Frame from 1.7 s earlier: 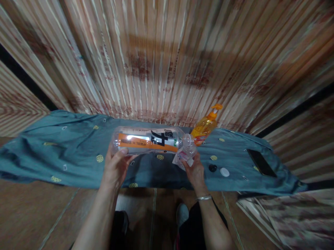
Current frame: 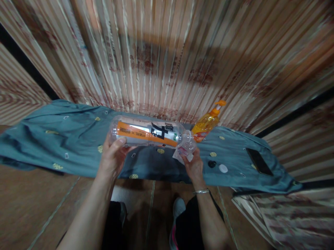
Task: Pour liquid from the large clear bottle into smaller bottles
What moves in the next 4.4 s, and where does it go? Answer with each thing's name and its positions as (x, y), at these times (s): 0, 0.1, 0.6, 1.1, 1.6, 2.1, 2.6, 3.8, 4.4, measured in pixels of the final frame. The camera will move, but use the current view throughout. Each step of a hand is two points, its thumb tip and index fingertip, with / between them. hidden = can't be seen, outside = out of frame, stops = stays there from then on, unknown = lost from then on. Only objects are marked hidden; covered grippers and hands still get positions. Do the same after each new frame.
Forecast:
left hand: (130, 137)/(121, 120) (130, 136)/(121, 120) (130, 137)/(122, 120) (128, 137)/(122, 122) (129, 137)/(123, 123) (129, 137)/(121, 121) (129, 137)/(122, 121) (130, 138)/(125, 128) (131, 138)/(125, 128)

